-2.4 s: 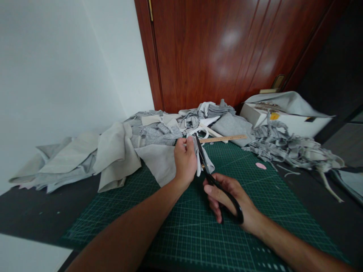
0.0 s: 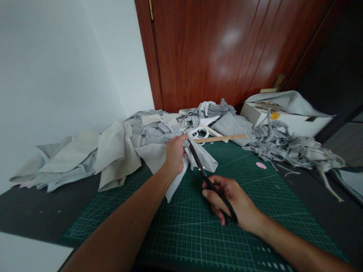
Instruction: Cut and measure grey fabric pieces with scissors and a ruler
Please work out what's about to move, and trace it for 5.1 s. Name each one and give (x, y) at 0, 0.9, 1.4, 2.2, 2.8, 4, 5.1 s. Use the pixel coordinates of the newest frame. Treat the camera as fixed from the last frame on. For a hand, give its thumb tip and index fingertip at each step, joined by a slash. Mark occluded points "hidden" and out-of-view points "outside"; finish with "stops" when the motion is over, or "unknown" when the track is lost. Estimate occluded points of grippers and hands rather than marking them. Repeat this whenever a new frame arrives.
left hand: (189, 135)/(186, 141) (185, 133)/(185, 145) (187, 130)/(188, 141) (190, 131)/(191, 137) (195, 134)/(198, 136) (195, 134)/(197, 136) (185, 131)/(183, 140)
right hand: (197, 192)/(203, 191) (196, 192)/(203, 190) (197, 191)/(204, 189) (203, 188)/(205, 190) (203, 185)/(207, 187) (200, 187)/(205, 187) (197, 192)/(205, 191)

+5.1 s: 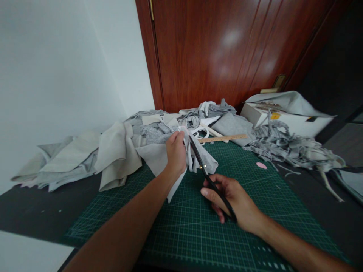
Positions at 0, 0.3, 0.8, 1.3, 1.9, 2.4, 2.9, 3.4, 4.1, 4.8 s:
black scissors: (208, 179) (208, 179) (210, 179) (210, 179) (212, 179) (213, 177) (213, 177) stops
left hand: (185, 131)/(184, 140) (186, 128)/(186, 142) (189, 129)/(189, 143) (190, 131)/(192, 143) (193, 132)/(197, 142) (197, 133)/(202, 142) (196, 133)/(203, 131) (197, 132)/(202, 143) (200, 134)/(204, 145) (200, 134)/(202, 148)
right hand: (197, 192)/(205, 191) (197, 193)/(205, 191) (199, 193)/(206, 188) (200, 194)/(206, 188) (205, 190)/(208, 188) (205, 188)/(209, 187) (203, 187)/(207, 187) (202, 190)/(208, 186) (203, 188)/(208, 184) (203, 187)/(209, 184)

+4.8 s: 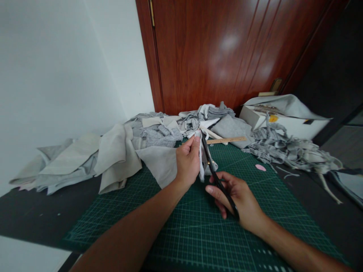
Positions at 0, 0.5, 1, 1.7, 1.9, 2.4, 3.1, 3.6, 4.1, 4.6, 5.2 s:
black scissors: (215, 177) (240, 155) (234, 157) (241, 164) stops
smaller grey fabric piece: (213, 165) (213, 165) (207, 163) (212, 152) (218, 154) (242, 181) (228, 174) (232, 172) (231, 173) (233, 167) (249, 154)
straight fabric strip: hidden (167, 129) (141, 174) stops
left hand: (200, 137)/(202, 151) (177, 129)/(171, 131) (199, 157)/(194, 159) (198, 156)/(206, 141) (201, 158)/(207, 145) (226, 157)/(217, 138) (218, 146)/(216, 152) (217, 147)/(213, 151) (221, 146)/(215, 154) (210, 152)/(207, 149) (200, 121)/(199, 134)
right hand: (203, 189)/(209, 186) (227, 155)/(231, 161) (237, 172)/(240, 166) (219, 150)/(222, 146) (224, 149)/(233, 144) (221, 141)/(219, 146) (222, 150)/(223, 145) (228, 134)/(227, 151) (227, 140)/(230, 142) (236, 138)/(240, 131) (268, 116)/(272, 132)

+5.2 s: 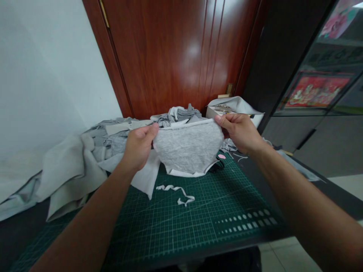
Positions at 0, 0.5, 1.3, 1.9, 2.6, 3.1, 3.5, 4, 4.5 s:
larger grey fabric piece: (143, 175) (143, 175) (143, 175) (143, 175) (131, 161) (123, 161) (128, 161) (136, 165) (189, 117)
smaller grey fabric piece: (188, 147) (192, 179) (198, 187) (197, 190) (180, 132) (181, 123) (155, 131) stops
left hand: (160, 124)/(161, 137) (168, 155)/(169, 154) (190, 210)/(193, 168) (179, 215)/(188, 175) (154, 177)/(149, 171) (143, 172)/(145, 172) (141, 163)/(139, 162) (128, 153)/(129, 144) (173, 211)/(165, 171)
right hand: (212, 116)/(218, 128) (199, 158)/(197, 158) (209, 236)/(193, 224) (220, 247)/(203, 239) (177, 136)/(181, 135) (172, 119)/(179, 118) (153, 124)/(162, 125) (149, 148)/(153, 144) (190, 100)/(189, 98)

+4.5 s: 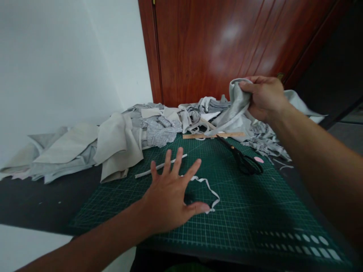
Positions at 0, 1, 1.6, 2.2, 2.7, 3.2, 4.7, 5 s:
larger grey fabric piece: (237, 106) (278, 134) (210, 190) (205, 187) (192, 187) stops
left hand: (207, 202)/(199, 160) (268, 119)/(249, 110) (198, 180)/(211, 177) (181, 185)/(192, 180) (166, 165)/(169, 161) unknown
right hand: (238, 86)/(240, 83) (286, 95)/(287, 90) (216, 165)/(210, 155) (231, 217)/(239, 227) (220, 192)/(221, 189) (215, 194)/(208, 177) (250, 245)/(220, 170) (252, 247)/(220, 171)

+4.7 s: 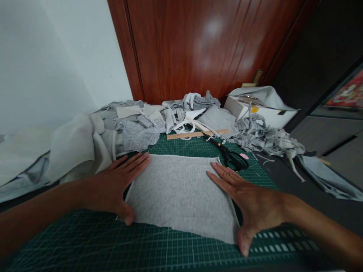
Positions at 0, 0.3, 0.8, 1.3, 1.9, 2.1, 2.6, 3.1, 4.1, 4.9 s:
larger grey fabric piece: (181, 193) (181, 195) (181, 195) (181, 195) (182, 195) (181, 195) (184, 195) (175, 190) (201, 204) (201, 208)
left hand: (132, 219)/(150, 158) (128, 223)/(148, 158) (129, 227)/(149, 158) (129, 226)/(149, 158) (130, 229)/(149, 158) (130, 228)/(150, 158) (129, 229)/(150, 158) (140, 188)/(152, 165) (198, 200)/(208, 189) (160, 191)/(170, 198)
right hand: (241, 255)/(208, 174) (244, 257)/(209, 174) (244, 257)/(208, 175) (244, 258)/(208, 175) (246, 258)/(210, 175) (245, 256)/(209, 174) (247, 260)/(210, 176) (234, 191)/(212, 180) (207, 176)/(210, 168) (249, 200)/(233, 190)

